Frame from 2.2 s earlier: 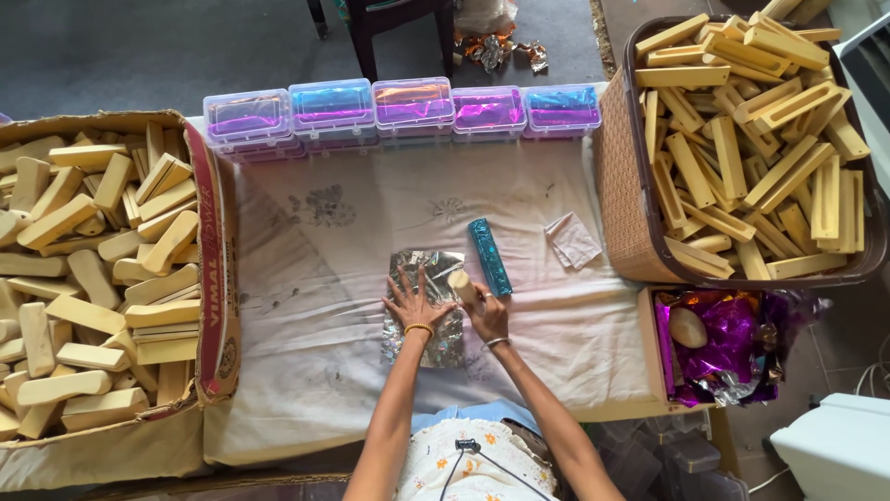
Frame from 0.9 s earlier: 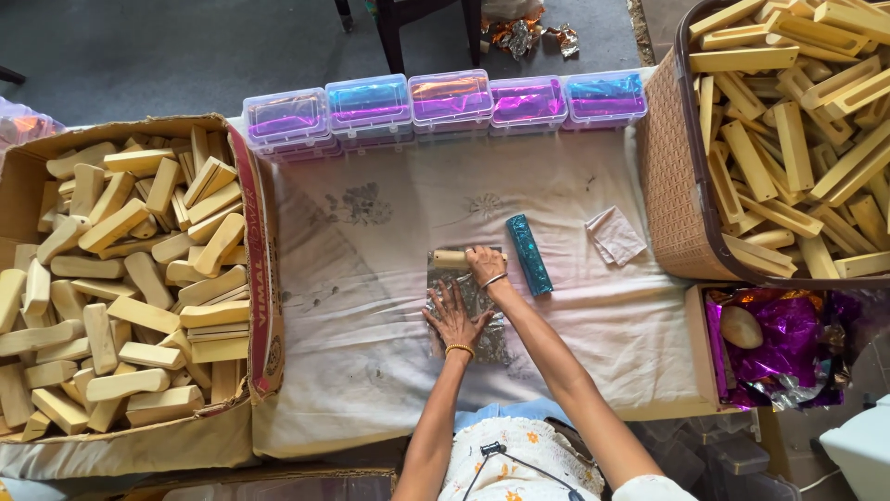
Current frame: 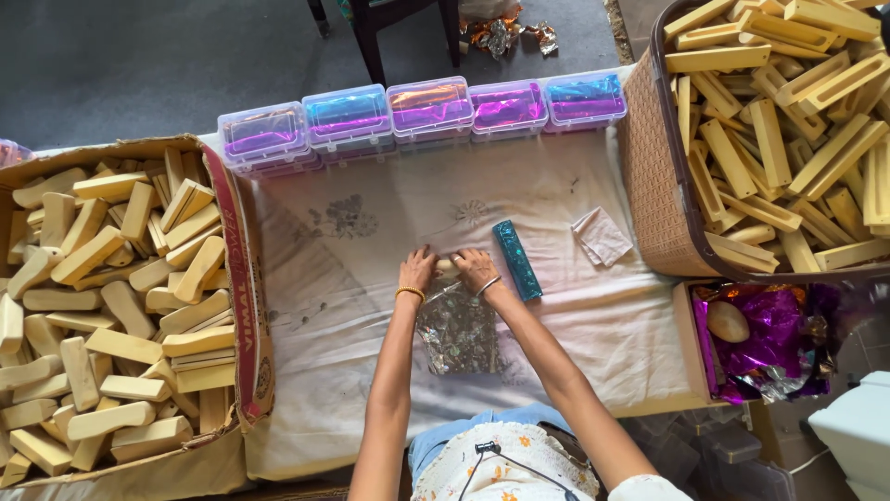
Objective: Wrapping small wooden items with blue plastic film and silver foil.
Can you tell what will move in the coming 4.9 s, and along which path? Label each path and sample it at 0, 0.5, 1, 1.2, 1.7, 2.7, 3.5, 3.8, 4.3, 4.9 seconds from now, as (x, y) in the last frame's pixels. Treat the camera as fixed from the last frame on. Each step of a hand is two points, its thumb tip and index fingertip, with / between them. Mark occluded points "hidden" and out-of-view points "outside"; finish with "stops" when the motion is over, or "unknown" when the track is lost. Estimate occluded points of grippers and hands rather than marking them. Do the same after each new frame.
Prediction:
blue and silver foil sheet: (458, 320) (452, 314) (459, 314) (460, 312) (454, 305) (452, 307) (452, 308) (455, 304) (451, 302) (448, 300)

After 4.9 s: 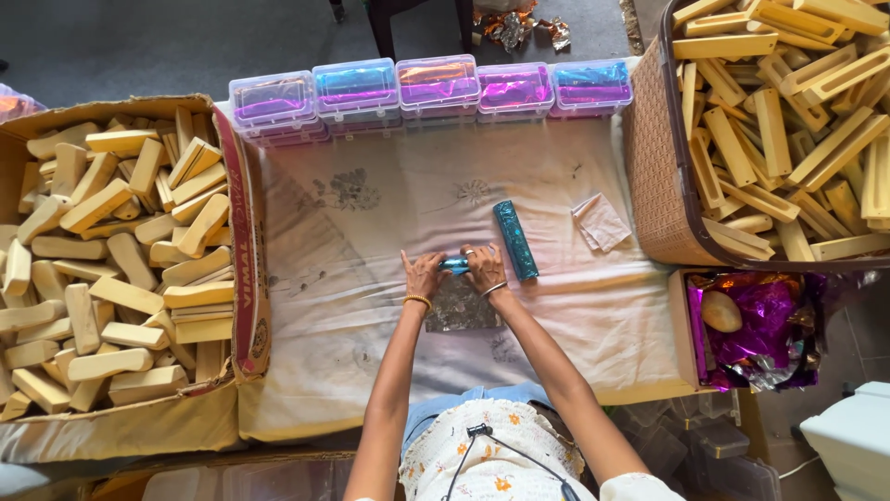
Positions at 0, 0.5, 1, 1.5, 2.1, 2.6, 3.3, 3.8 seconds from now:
left hand: (450, 272)/(444, 254) (448, 276)/(444, 259) (449, 275)/(446, 259) (440, 279)/(417, 274) (433, 277)/(437, 290) (432, 291)/(422, 292) (436, 304)/(422, 301) (438, 311)/(415, 287)
right hand: (463, 269)/(462, 250) (459, 274)/(461, 255) (460, 275)/(465, 258) (460, 277)/(461, 260) (460, 280)/(460, 262) (460, 284)/(459, 267) (465, 285)/(463, 268) (472, 282)/(467, 268)

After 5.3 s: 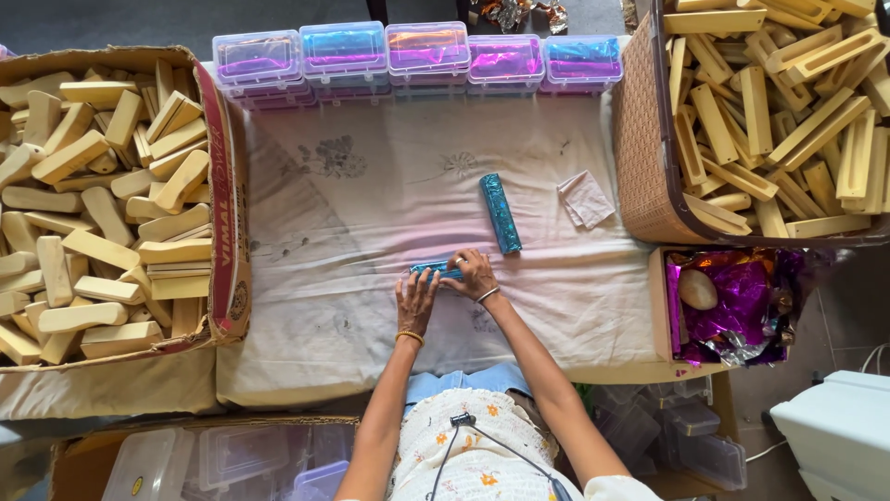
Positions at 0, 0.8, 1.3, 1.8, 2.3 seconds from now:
blue and silver foil sheet: (437, 271) (445, 252) (443, 253) (455, 240) (485, 200)
left hand: (426, 291)/(438, 270) (428, 297)/(436, 272) (431, 275)/(442, 253) (451, 298)/(438, 265) (451, 306)/(438, 271)
right hand: (445, 278)/(449, 263) (459, 261)/(461, 239) (460, 266)/(459, 247) (465, 260)/(465, 241) (488, 216)/(490, 205)

